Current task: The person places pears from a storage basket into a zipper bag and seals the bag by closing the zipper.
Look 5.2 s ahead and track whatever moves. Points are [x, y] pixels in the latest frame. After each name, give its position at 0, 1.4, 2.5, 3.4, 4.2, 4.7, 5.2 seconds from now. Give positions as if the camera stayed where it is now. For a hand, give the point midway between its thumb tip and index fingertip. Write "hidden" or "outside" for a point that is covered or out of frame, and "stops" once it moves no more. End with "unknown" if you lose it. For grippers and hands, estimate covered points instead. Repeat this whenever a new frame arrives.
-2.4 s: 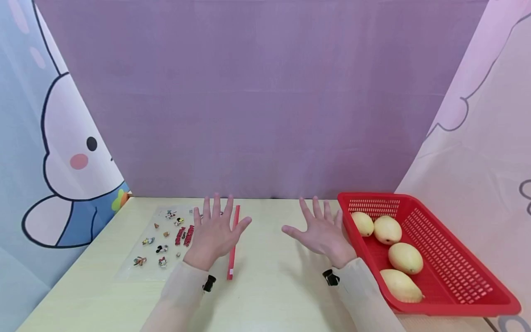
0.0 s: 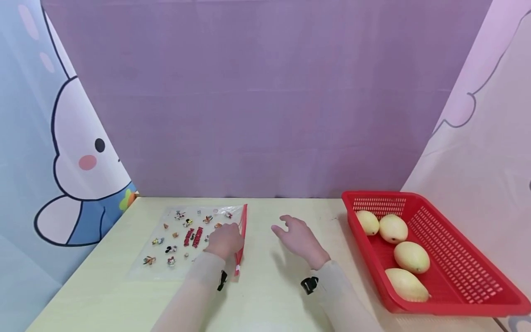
clear zipper bag with red zipper: [189, 242] [210, 238] [241, 241] [247, 225] [248, 229] [250, 229] [252, 235]
left hand: [236, 239] [250, 227] [262, 212] [235, 199] [231, 203] [230, 201] [236, 201]
right hand: [275, 223] [268, 227] [275, 221] [291, 211] [296, 208] [302, 204] [301, 206]

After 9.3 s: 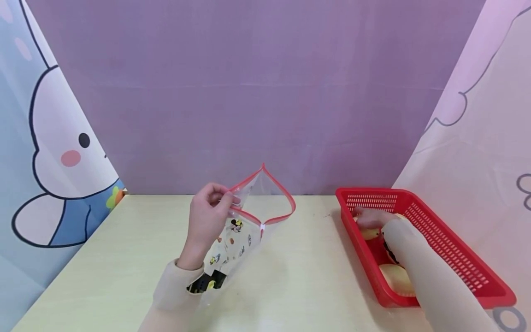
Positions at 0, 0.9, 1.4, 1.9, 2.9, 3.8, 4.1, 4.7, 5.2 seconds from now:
pale yellow pear: [367, 224] [372, 221] [370, 213] [367, 206] [353, 193] [335, 181] [330, 179] [317, 181] [306, 186]
right hand: [350, 225] [355, 221] [354, 210] [353, 201] [341, 187] [325, 174] [320, 170] [307, 171] [297, 173]

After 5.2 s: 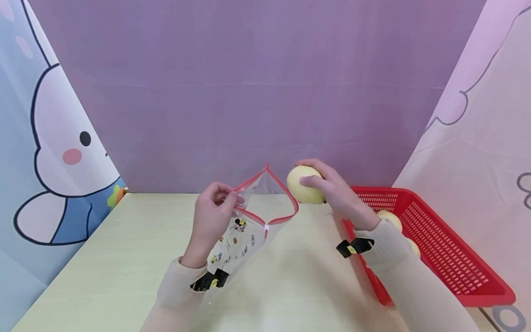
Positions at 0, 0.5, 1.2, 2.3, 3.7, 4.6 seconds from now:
clear zipper bag with red zipper: [246, 234] [244, 235] [246, 235] [242, 235] [254, 239] [258, 240]
pale yellow pear: [306, 184] [297, 186] [288, 194] [225, 250] [231, 253] [233, 254]
left hand: [233, 195] [232, 195] [234, 194] [229, 191] [245, 198] [250, 200]
right hand: [297, 172] [286, 172] [275, 185] [277, 189] [320, 187] [345, 189]

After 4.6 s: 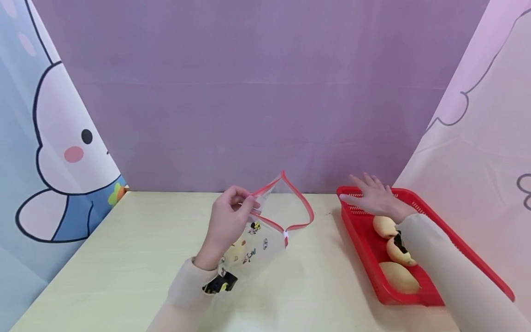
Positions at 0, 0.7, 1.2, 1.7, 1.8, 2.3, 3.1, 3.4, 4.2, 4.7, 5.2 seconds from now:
pale yellow pear: [386, 225] [386, 225] [386, 225] [386, 225] [386, 225] [381, 228] [376, 212] [376, 207] [364, 194] [355, 189] [343, 186]
right hand: [345, 189] [361, 192] [367, 204] unknown

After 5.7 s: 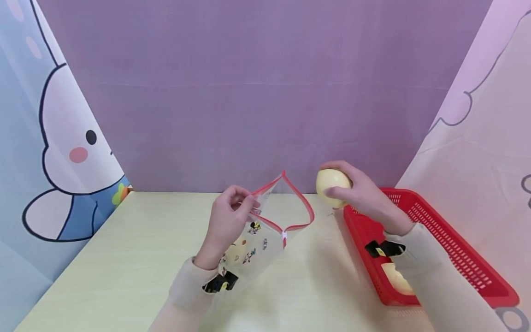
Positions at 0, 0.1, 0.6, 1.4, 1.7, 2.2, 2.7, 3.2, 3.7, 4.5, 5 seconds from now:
pale yellow pear: [334, 187] [331, 188] [319, 193] [303, 198] [297, 198] [231, 284] [231, 280] [233, 280] [238, 276] stops
left hand: [252, 198] [252, 198] [251, 199] [251, 198] [249, 196] [242, 193] [243, 193] [252, 197] [264, 203] [258, 199] [258, 199]
right hand: [322, 182] [320, 182] [307, 187] [290, 195] [283, 193] [282, 194] [290, 199] [308, 196] [334, 197] [365, 205] [374, 216]

